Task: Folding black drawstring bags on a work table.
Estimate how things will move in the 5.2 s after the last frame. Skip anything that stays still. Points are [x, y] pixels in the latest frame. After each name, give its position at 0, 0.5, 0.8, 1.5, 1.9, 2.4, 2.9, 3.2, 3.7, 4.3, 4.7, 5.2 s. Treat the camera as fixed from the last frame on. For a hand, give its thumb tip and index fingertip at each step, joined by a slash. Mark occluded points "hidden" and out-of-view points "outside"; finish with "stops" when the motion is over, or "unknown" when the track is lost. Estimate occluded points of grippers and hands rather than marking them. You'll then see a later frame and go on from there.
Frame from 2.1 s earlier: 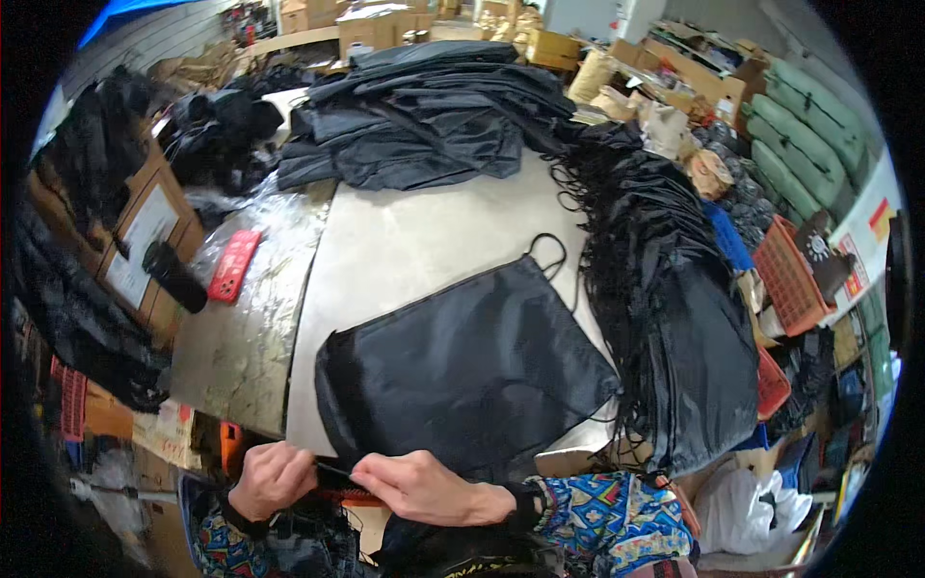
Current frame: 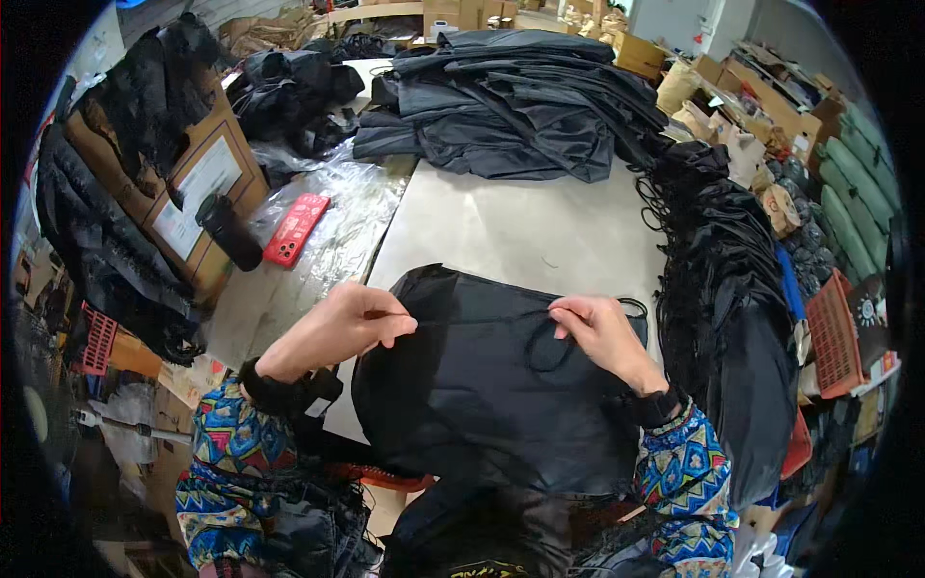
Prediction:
black drawstring bag: [491, 383] [494, 389] [476, 403] [483, 396] [480, 397] [480, 399] [489, 404] [488, 408] stops
left hand: [410, 326]/[409, 329] [439, 390]/[442, 358] [432, 415]/[432, 384] [409, 349]/[421, 355] [391, 346]/[403, 370] [394, 348]/[407, 378] [412, 366]/[418, 359] [412, 379]/[408, 361] [406, 384]/[410, 366] [409, 386]/[412, 368] [400, 377]/[411, 366] [411, 381]/[419, 363]
right hand: [555, 316]/[550, 309] [467, 328]/[471, 319] [443, 301]/[449, 315] [419, 349]/[424, 367] [436, 359]/[429, 349] [423, 364]/[417, 355] [425, 361]/[416, 360] [426, 369]/[417, 373] [425, 373]/[418, 369] [430, 368]/[420, 376] [423, 377]/[414, 380] [437, 369]/[429, 364]

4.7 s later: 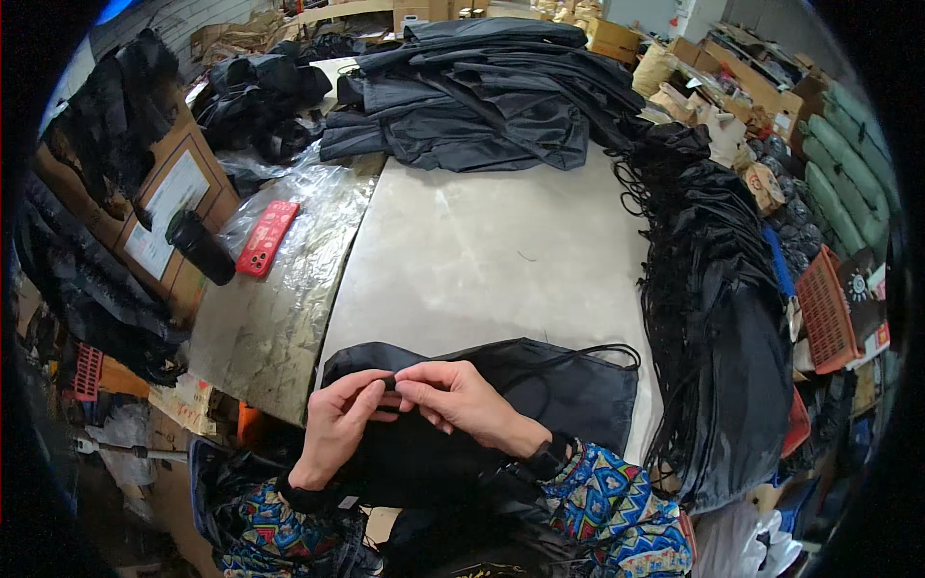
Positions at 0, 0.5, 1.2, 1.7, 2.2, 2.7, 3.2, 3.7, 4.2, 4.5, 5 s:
black drawstring bag: [480, 419] [477, 418] [474, 420] [453, 423] [443, 421] [445, 420] [478, 420] [493, 415] [493, 411] stops
left hand: [379, 385]/[390, 373] [390, 389]/[398, 370] [364, 358]/[380, 340] [396, 382]/[400, 350] [362, 378]/[360, 352] [348, 388]/[355, 376] [371, 392]/[373, 381] [361, 383]/[367, 386] [358, 384]/[367, 385] [367, 398]/[371, 391] [377, 392]/[380, 386]
right hand: [403, 385]/[394, 387] [415, 376]/[407, 371] [513, 362]/[499, 349] [438, 373]/[442, 367] [381, 377]/[371, 357] [389, 374]/[383, 357] [385, 373]/[387, 368] [387, 379]/[379, 366] [389, 397]/[391, 388] [386, 403]/[387, 386] [398, 390]/[398, 375]

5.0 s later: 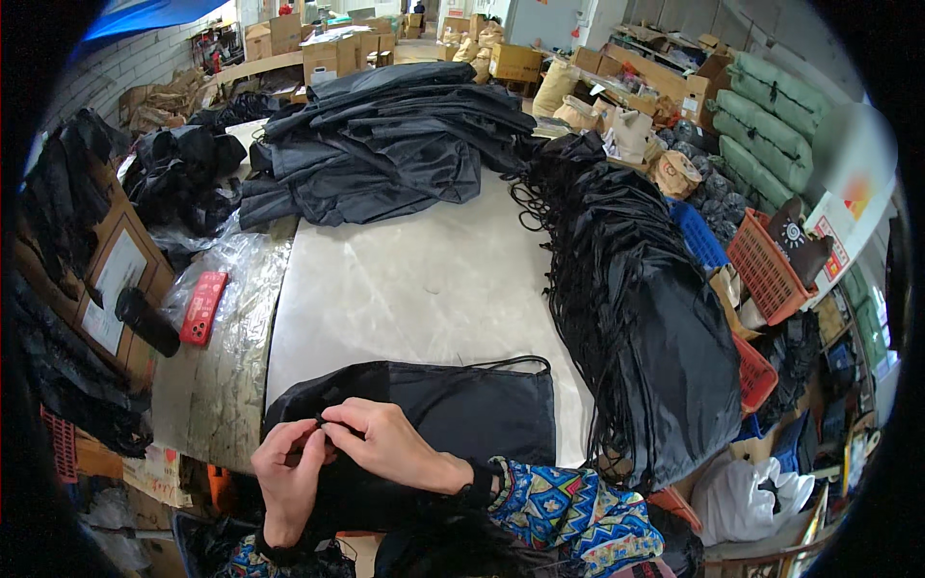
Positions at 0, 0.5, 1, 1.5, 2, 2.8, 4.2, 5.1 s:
black drawstring bag: [416, 431] [403, 439] [383, 445] [381, 451] [385, 452] [391, 437] [455, 423] [410, 444]
left hand: [313, 433]/[314, 428] [328, 438]/[326, 435] [340, 440]/[332, 429] [306, 438]/[311, 436] [322, 446]/[329, 430] [331, 460]/[329, 450] [313, 439]/[316, 424] [388, 521]/[375, 471]
right hand: [329, 428]/[327, 416] [341, 436]/[337, 423] [347, 428]/[344, 416] [356, 452]/[345, 439] [362, 448]/[356, 437] [372, 458]/[374, 449] [324, 423]/[334, 422] [386, 390]/[392, 382]

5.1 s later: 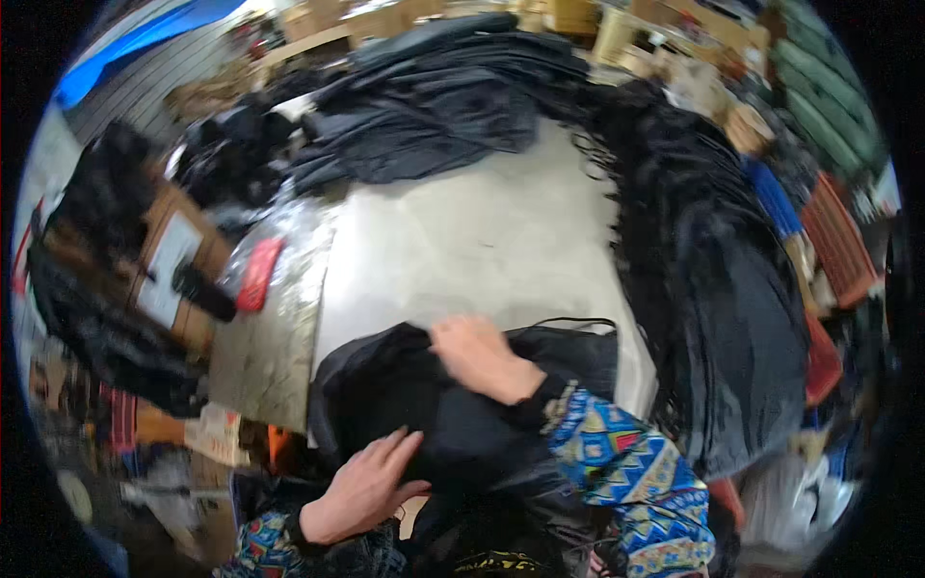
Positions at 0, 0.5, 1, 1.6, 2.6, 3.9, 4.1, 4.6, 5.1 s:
black drawstring bag: [455, 407] [416, 322] [434, 351] [442, 342] [473, 330] [472, 352] [459, 359] [451, 366] [458, 369]
left hand: [424, 487]/[415, 435] [355, 335]/[306, 307] [308, 337]/[310, 337] [314, 298]/[312, 316] [437, 374]/[432, 324] [458, 290]/[450, 227] [455, 248]/[456, 225] [420, 280]/[464, 250] [447, 356]/[487, 350]
right hand: [436, 350]/[443, 341] [494, 308]/[489, 272] [517, 339]/[520, 318] [461, 305]/[459, 263] [549, 327]/[560, 305] [571, 252]/[555, 247] [556, 295]/[538, 283] [497, 339]/[492, 329] [586, 402]/[548, 396]

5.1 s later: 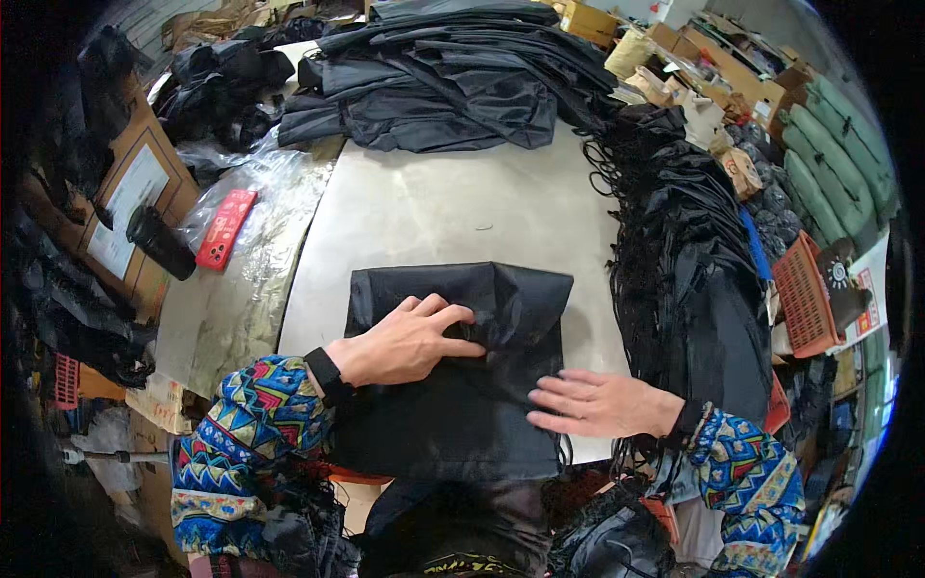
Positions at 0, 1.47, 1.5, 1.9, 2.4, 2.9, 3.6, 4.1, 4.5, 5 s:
black drawstring bag: [455, 373] [451, 334] [452, 334] [454, 335] [444, 339] [490, 285] [500, 295] stops
long black fabric strip: hidden hidden hidden hidden hidden [53, 266] [83, 235] [106, 270] [145, 298] [219, 366]
crumpled clear plastic scrap: hidden hidden hidden hidden hidden hidden hidden [156, 247] [158, 218] [204, 266]
left hand: [433, 352]/[477, 352] [495, 358]/[489, 309] [494, 359]/[488, 309] [461, 335]/[443, 289] [424, 330]/[408, 282] [84, 275]/[83, 285] [58, 215]/[72, 227] unknown
right hand: [571, 418]/[536, 409] [556, 316]/[560, 316] [559, 312]/[564, 306] [476, 343]/[485, 300] [466, 353]/[476, 307] [515, 291]/[514, 251] [110, 296]/[114, 284] [318, 379]/[327, 375] [334, 383]/[345, 373] [340, 398]/[307, 388]

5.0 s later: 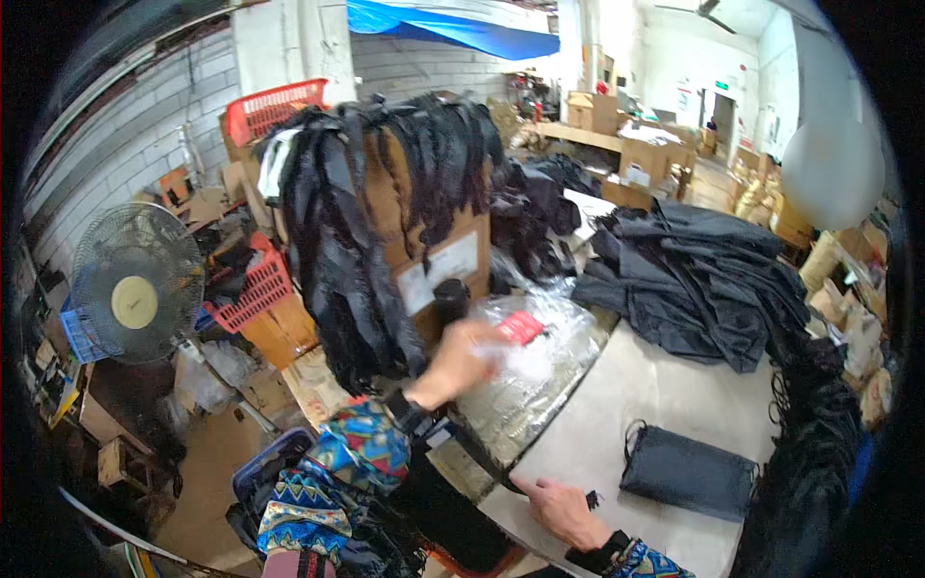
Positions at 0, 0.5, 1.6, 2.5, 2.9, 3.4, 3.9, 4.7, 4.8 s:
black drawstring bag: [689, 471] [689, 471] [689, 471] [636, 420] [473, 405] [517, 408] stops
long black fabric strip: [460, 431] [411, 341] [473, 412] [485, 431] [529, 462] [560, 465] stops
crumpled clear plastic scrap: [506, 361] [345, 83] hidden hidden hidden hidden hidden hidden hidden
left hand: [493, 354]/[504, 341] [353, 99]/[337, 93] [447, 406]/[454, 390] [581, 423]/[580, 409] [415, 418]/[410, 411] [429, 418]/[403, 383] [637, 528]/[663, 508] [808, 504]/[822, 448] [791, 474]/[790, 440]
right hand: [534, 499]/[513, 481] [528, 500]/[509, 483] [566, 501]/[574, 474] [670, 504]/[685, 469] [608, 521]/[606, 490] [598, 540]/[600, 514] [773, 530]/[807, 515] unknown

